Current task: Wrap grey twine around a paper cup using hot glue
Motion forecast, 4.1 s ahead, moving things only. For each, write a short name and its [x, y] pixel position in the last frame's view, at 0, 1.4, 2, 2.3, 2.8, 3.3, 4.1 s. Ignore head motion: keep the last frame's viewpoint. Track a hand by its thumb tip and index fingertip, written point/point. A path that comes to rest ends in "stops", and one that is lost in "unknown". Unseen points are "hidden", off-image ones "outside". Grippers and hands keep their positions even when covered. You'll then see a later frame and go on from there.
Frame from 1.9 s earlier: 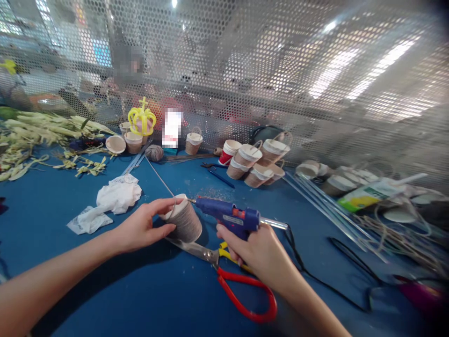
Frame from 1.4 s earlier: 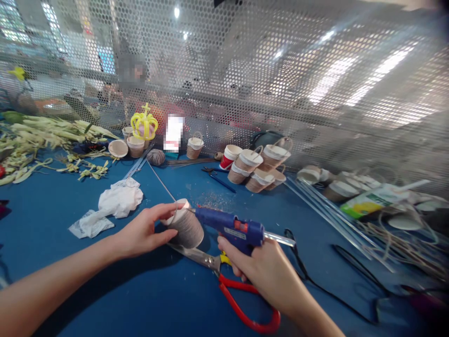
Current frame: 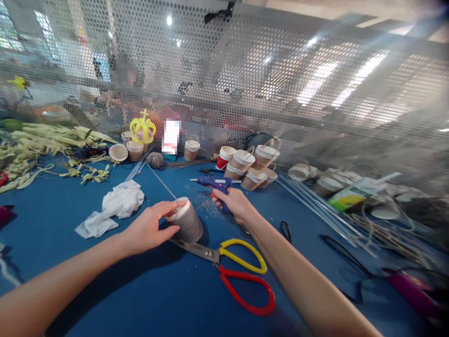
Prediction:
paper cup wrapped in grey twine: [187, 222] [187, 221] [188, 221] [188, 222] [191, 224] [185, 211] [179, 220]
blue hot glue gun: [220, 186] [208, 192] stops
grey twine strand: [161, 182] [173, 181] [174, 183] [173, 185] [173, 184] [164, 183] [158, 183]
left hand: [177, 226]/[187, 202] [177, 225]/[185, 203] [176, 226]/[180, 223] [177, 226]/[180, 225] [176, 229]/[178, 227] [176, 222]/[180, 216] [161, 188]/[168, 206]
right hand: [212, 189]/[212, 197] [196, 197]/[197, 202] [194, 196]/[195, 202] [192, 197]/[191, 202] [192, 195]/[194, 204] [181, 222]/[182, 200] [177, 233]/[177, 204]

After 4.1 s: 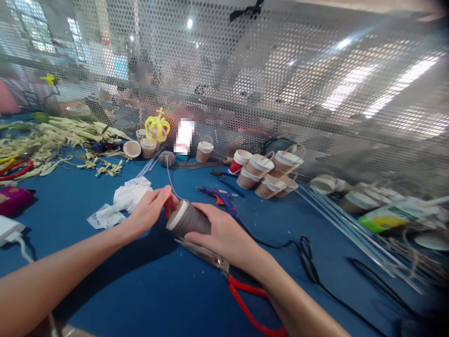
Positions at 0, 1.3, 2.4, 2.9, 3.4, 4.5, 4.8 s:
paper cup wrapped in grey twine: [189, 221] [199, 226] [199, 227] [199, 227] [196, 224] [193, 219] [193, 219]
blue hot glue gun: [222, 197] [222, 197] [222, 197] [222, 197] [226, 194] [229, 225] [231, 240]
left hand: [173, 186]/[178, 205] [190, 228]/[183, 235] [192, 229]/[181, 238] [191, 226]/[183, 235] [190, 230]/[188, 230] [190, 225]/[194, 217] [190, 226]/[193, 218]
right hand: [186, 235]/[187, 205] [203, 200]/[188, 202] [186, 194]/[190, 200] [231, 183]/[231, 192] [227, 202]/[230, 195] unknown

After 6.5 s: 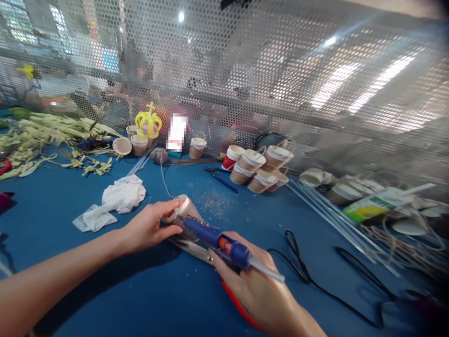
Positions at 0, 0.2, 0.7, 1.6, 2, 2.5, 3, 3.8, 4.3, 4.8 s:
paper cup wrapped in grey twine: [182, 216] [188, 222] [189, 223] [189, 222] [189, 222] [184, 219] [184, 219] [186, 222] stops
blue hot glue gun: [220, 242] [230, 233] [233, 232] [234, 224] [234, 222] [223, 239] [222, 241] [226, 239] [230, 225] [236, 205]
left hand: [182, 227]/[185, 213] [180, 229]/[185, 207] [180, 232]/[187, 206] [181, 232]/[186, 204] [181, 231]/[187, 203] [182, 231]/[188, 207] [182, 232]/[188, 209] [182, 232]/[187, 209] [181, 232]/[187, 203] [180, 231]/[186, 204]
right hand: [218, 247]/[214, 248] [226, 238]/[219, 244] [227, 237]/[221, 243] [223, 232]/[220, 235] [224, 228]/[222, 235] [221, 247]/[213, 247] [219, 249]/[214, 246] [219, 247]/[214, 243] [225, 229]/[220, 234] [222, 217]/[227, 220]

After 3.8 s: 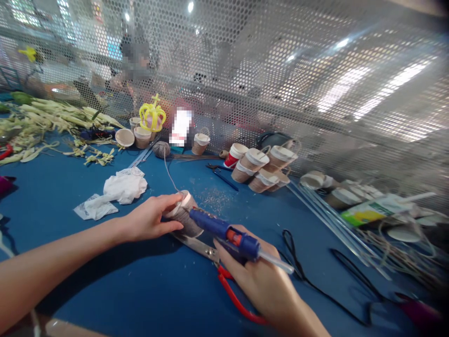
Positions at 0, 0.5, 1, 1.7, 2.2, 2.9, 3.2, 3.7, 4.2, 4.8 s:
paper cup wrapped in grey twine: [187, 216] [189, 216] [189, 216] [190, 216] [191, 217] [189, 215] [189, 214] [190, 215] [191, 215] [195, 204]
blue hot glue gun: [227, 234] [233, 221] [239, 202] [215, 190] [216, 192] [219, 195] stops
grey twine strand: [168, 174] [168, 174] [168, 174] [168, 174] [169, 168] [190, 169] [187, 169] [182, 172] [175, 173] [167, 172]
left hand: [182, 225]/[189, 204] [181, 225]/[188, 198] [180, 225]/[187, 198] [181, 226]/[188, 202] [180, 227]/[190, 209] [182, 222]/[189, 207] [181, 222]/[188, 208] [181, 222]/[187, 210] [182, 221]/[187, 212] [183, 214]/[185, 190]
right hand: [219, 242]/[214, 238] [227, 225]/[220, 229] [223, 213]/[227, 216] [210, 188]/[217, 197] [176, 183]/[176, 190] [202, 179]/[201, 185] [201, 177]/[199, 183] [193, 177]/[193, 185] [187, 182]/[187, 189] [209, 198]/[191, 197]

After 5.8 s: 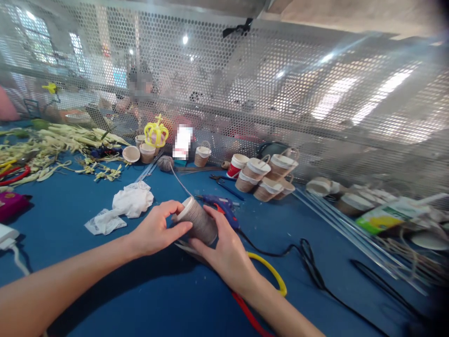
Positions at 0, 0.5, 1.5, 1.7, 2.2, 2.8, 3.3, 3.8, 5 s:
paper cup wrapped in grey twine: [197, 222] [200, 238] [190, 220] [191, 220] [190, 222] stops
blue hot glue gun: [222, 204] [228, 204] [241, 203] [239, 213] [232, 230] [226, 240] [230, 235] [231, 234] [235, 223]
left hand: [190, 223]/[187, 223] [192, 235]/[185, 236] [181, 219]/[183, 220] [183, 221]/[190, 212] [184, 222]/[192, 208] [185, 222]/[193, 209] [183, 223]/[191, 205] [182, 224]/[191, 205] [179, 227]/[189, 204]
right hand: [193, 237]/[203, 206] [196, 184]/[183, 201] [232, 225]/[236, 225] [229, 236]/[226, 234] [217, 243]/[216, 246] [220, 246]/[215, 248] [220, 243]/[217, 245] [217, 245]/[220, 254] [221, 237]/[224, 249]

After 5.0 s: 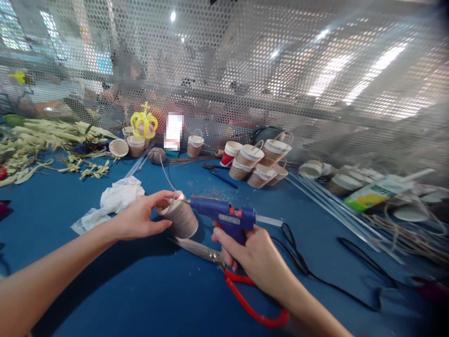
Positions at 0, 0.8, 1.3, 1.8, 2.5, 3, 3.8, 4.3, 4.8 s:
blue hot glue gun: [226, 213] [226, 208] [228, 210] [228, 212] [226, 218] [222, 225] [226, 222] [219, 226] [233, 191]
right hand: [212, 228]/[215, 240] [214, 221]/[217, 232] [214, 224]/[218, 236] [213, 227]/[217, 240] [212, 232]/[218, 245] [209, 236]/[214, 248] [210, 238]/[215, 250] [208, 240]/[214, 249] [225, 201]/[227, 205]

